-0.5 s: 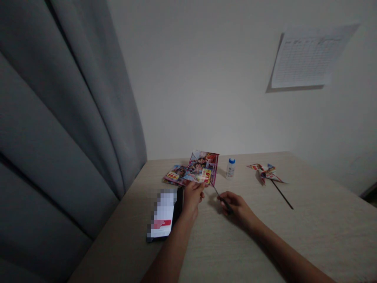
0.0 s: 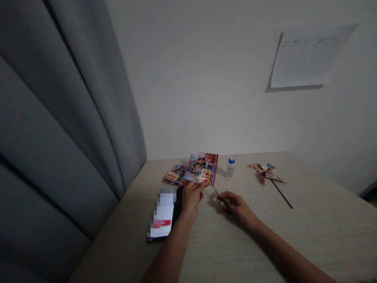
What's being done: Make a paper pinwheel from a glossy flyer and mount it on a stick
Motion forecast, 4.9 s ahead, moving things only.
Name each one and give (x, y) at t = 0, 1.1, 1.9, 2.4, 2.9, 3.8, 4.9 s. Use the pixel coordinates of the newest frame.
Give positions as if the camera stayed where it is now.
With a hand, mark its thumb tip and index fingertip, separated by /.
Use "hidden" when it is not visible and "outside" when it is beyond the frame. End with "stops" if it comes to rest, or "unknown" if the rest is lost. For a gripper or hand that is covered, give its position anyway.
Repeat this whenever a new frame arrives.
square of glossy flyer paper: (201, 168) (204, 169) (208, 173) stops
left hand: (207, 182)/(204, 184) (209, 183)/(206, 184) (211, 185)/(208, 187) (211, 186)/(209, 188) (211, 186)/(208, 187) (212, 187)/(209, 189) (214, 188)/(211, 189)

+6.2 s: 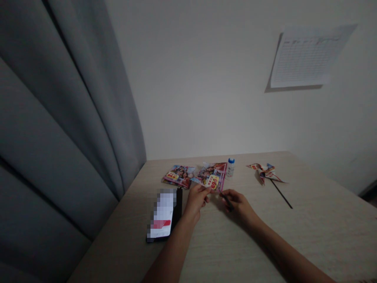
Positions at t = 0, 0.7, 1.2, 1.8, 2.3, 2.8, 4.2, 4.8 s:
square of glossy flyer paper: (210, 177) (211, 181) (210, 187) (213, 190) (216, 193) (218, 194) stops
black-handled scissors: (224, 196) (225, 199) (228, 202) (236, 187) (251, 178) (246, 180) (242, 179) hidden
left hand: (213, 188)/(211, 190) (205, 188)/(204, 180) (208, 194)/(208, 184) (210, 197)/(209, 190) (211, 198)/(211, 189) (212, 198)/(210, 188) (214, 195)/(209, 186) (215, 199)/(213, 189)
right hand: (221, 200)/(221, 198) (225, 202)/(227, 203) (233, 206)/(228, 205) (240, 194)/(235, 187) (253, 184)/(252, 177) (248, 182)/(249, 181) (243, 184)/(241, 184) (235, 177)/(230, 173)

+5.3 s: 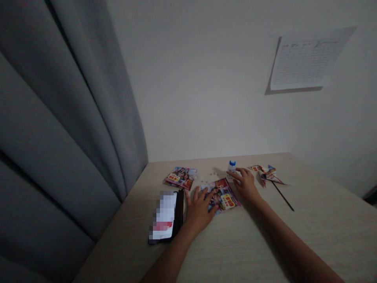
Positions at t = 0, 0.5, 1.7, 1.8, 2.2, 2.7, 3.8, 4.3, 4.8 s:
small glue bottle with blue cap: (232, 169) (239, 169) (231, 178) (228, 180) (224, 183) (224, 184) (237, 173) stops
right hand: (236, 179)/(228, 172) (245, 178)/(234, 171) (229, 180)/(230, 183) (226, 182)/(228, 184) (223, 185)/(225, 184) (223, 186)/(226, 186) (237, 175)/(234, 170) (237, 183)/(235, 169) (234, 176)/(234, 172)

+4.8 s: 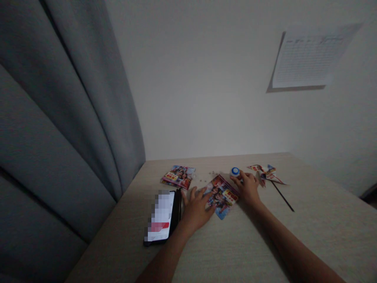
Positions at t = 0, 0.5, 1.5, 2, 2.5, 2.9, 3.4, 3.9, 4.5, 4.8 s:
small glue bottle with blue cap: (235, 173) (234, 170) (225, 166) stops
right hand: (233, 176)/(233, 172) (232, 175)/(233, 178) (230, 183)/(227, 180) (227, 206)/(224, 204) (227, 209)/(222, 203) (230, 206)/(223, 201) (225, 197)/(224, 197) stops

